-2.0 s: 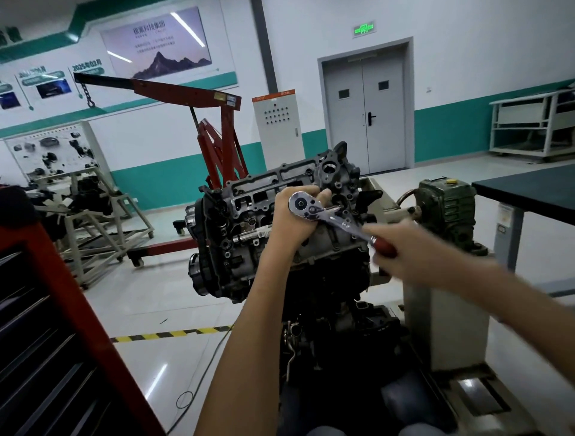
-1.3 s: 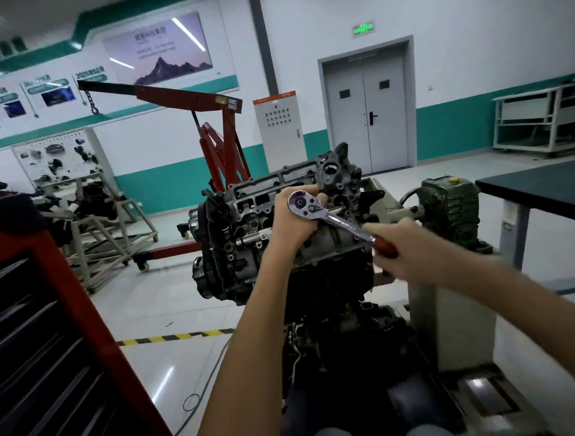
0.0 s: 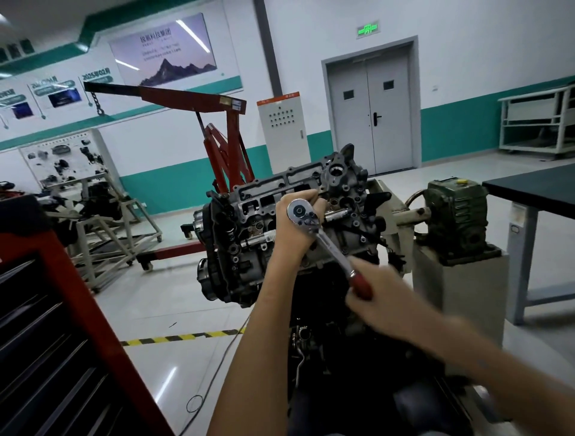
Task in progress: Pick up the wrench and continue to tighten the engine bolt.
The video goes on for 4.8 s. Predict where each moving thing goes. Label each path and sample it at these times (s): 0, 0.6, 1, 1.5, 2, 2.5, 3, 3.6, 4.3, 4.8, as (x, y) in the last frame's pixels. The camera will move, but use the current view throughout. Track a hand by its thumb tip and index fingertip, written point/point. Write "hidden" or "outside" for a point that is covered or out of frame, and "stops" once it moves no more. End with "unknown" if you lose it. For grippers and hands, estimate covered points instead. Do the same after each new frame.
red-handled ratchet wrench with extension: (331, 247) (321, 257) (354, 229) (355, 220) (328, 255) (333, 256) (359, 205) (345, 231) (355, 223) (328, 255)
left hand: (324, 201)/(316, 217) (328, 198)/(320, 218) (330, 199)/(325, 209) (326, 204)/(319, 216) (325, 204)/(313, 216) (329, 206)/(316, 215) (330, 203)/(321, 210) (319, 213)/(311, 221) (328, 208)/(325, 217) (329, 205)/(319, 213)
right hand: (346, 295)/(343, 291) (312, 311)/(317, 307) (387, 259)/(385, 252) (389, 243)/(385, 235) (336, 302)/(338, 295) (330, 306)/(344, 303) (396, 222)/(401, 212) (376, 268)/(382, 267) (386, 259)/(392, 257) (323, 309)/(336, 312)

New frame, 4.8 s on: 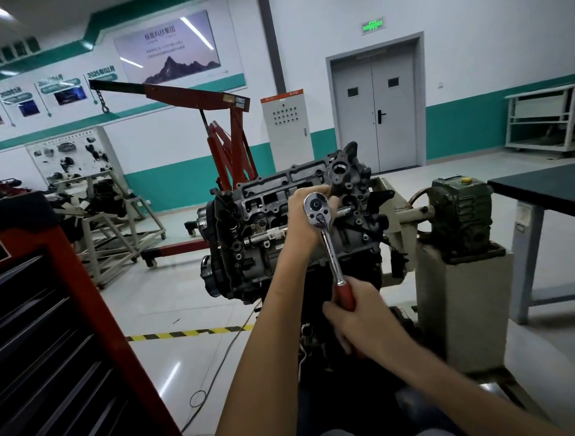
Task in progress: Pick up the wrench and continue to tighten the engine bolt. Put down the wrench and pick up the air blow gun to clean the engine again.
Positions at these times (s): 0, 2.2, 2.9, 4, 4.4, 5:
red-handled ratchet wrench with extension: (331, 253) hidden hidden outside outside hidden
flexible metal pickup wand with black handle: hidden outside outside outside outside (461, 209)

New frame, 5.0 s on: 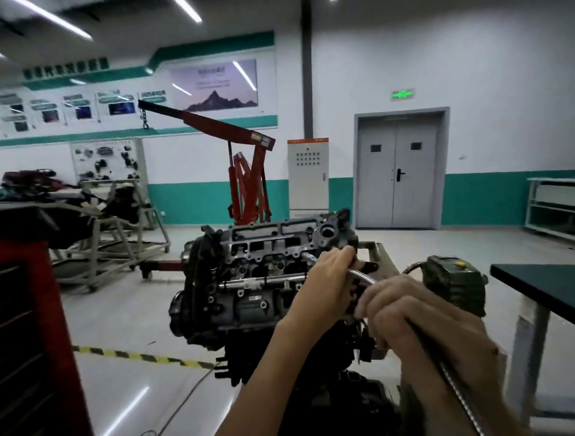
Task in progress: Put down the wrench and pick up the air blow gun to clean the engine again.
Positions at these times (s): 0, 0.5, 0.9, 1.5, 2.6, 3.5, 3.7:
flexible metal pickup wand with black handle: (404, 319) (362, 268) (348, 264) (351, 247) (371, 251) (297, 279) (295, 279)
spark plug: hidden hidden hidden hidden (286, 246) (284, 260) (279, 264)
left hand: (354, 266)/(353, 269) (318, 249)/(318, 257) (306, 256)/(305, 256) (306, 238)/(305, 241) (286, 242)/(292, 252) (286, 257)/(296, 266) (280, 262)/(293, 273)
right hand: (370, 306)/(367, 327) (316, 219)/(318, 252) (301, 219)/(306, 246) (301, 204)/(303, 229) (336, 206)/(333, 240) (301, 255)/(296, 245) (308, 259)/(299, 228)

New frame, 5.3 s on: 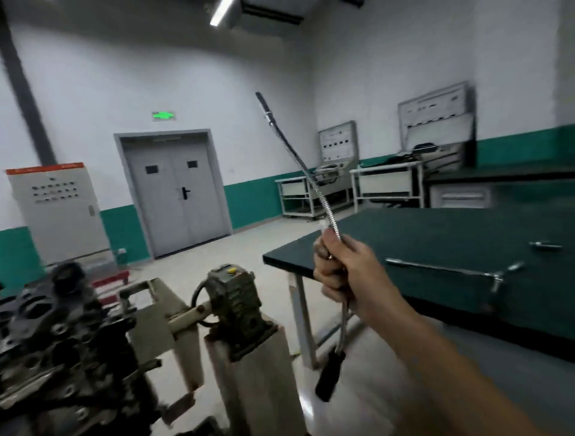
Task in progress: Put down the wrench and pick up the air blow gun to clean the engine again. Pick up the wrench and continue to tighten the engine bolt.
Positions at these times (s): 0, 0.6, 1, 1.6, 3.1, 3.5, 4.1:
red-handled ratchet wrench with extension: (496, 286) (496, 286) (496, 286) hidden hidden hidden (145, 318)

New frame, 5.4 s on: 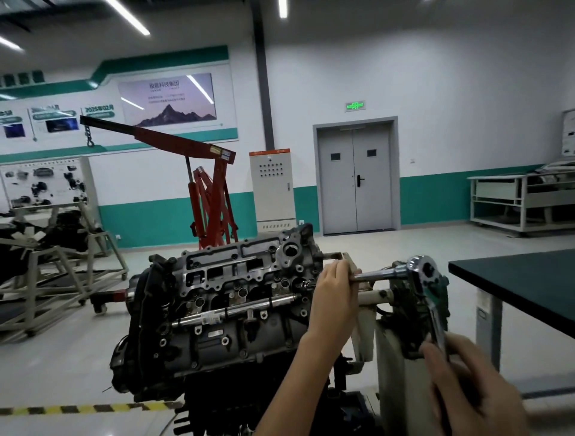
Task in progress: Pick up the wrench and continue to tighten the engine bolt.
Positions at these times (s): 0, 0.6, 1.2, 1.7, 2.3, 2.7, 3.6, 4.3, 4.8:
red-handled ratchet wrench with extension: hidden (330, 319) (353, 313) (314, 326) (337, 325) (364, 310) (361, 328) (342, 320) (368, 297)

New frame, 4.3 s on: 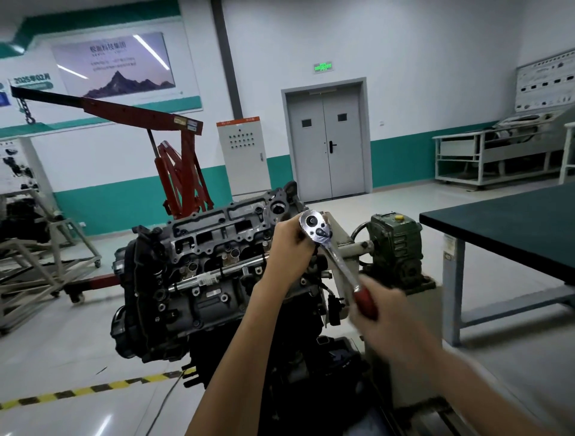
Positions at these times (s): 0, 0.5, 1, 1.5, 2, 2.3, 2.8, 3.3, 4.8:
red-handled ratchet wrench with extension: (337, 259) (359, 236) (326, 267) (315, 270) (342, 253) (313, 268) (326, 271) (346, 249) (328, 274)
left hand: (316, 229)/(317, 241) (326, 225)/(325, 239) (328, 214)/(318, 241) (320, 224)/(316, 239) (319, 219)/(316, 239) (319, 220)/(308, 241) (320, 228)/(320, 241) (319, 225)/(324, 239) (325, 230)/(323, 238)
right hand: (346, 308)/(347, 298) (389, 264)/(383, 260) (317, 326)/(318, 321) (294, 324)/(301, 320) (359, 297)/(355, 281) (297, 327)/(298, 313) (313, 325)/(317, 320) (369, 293)/(363, 280) (303, 331)/(312, 330)

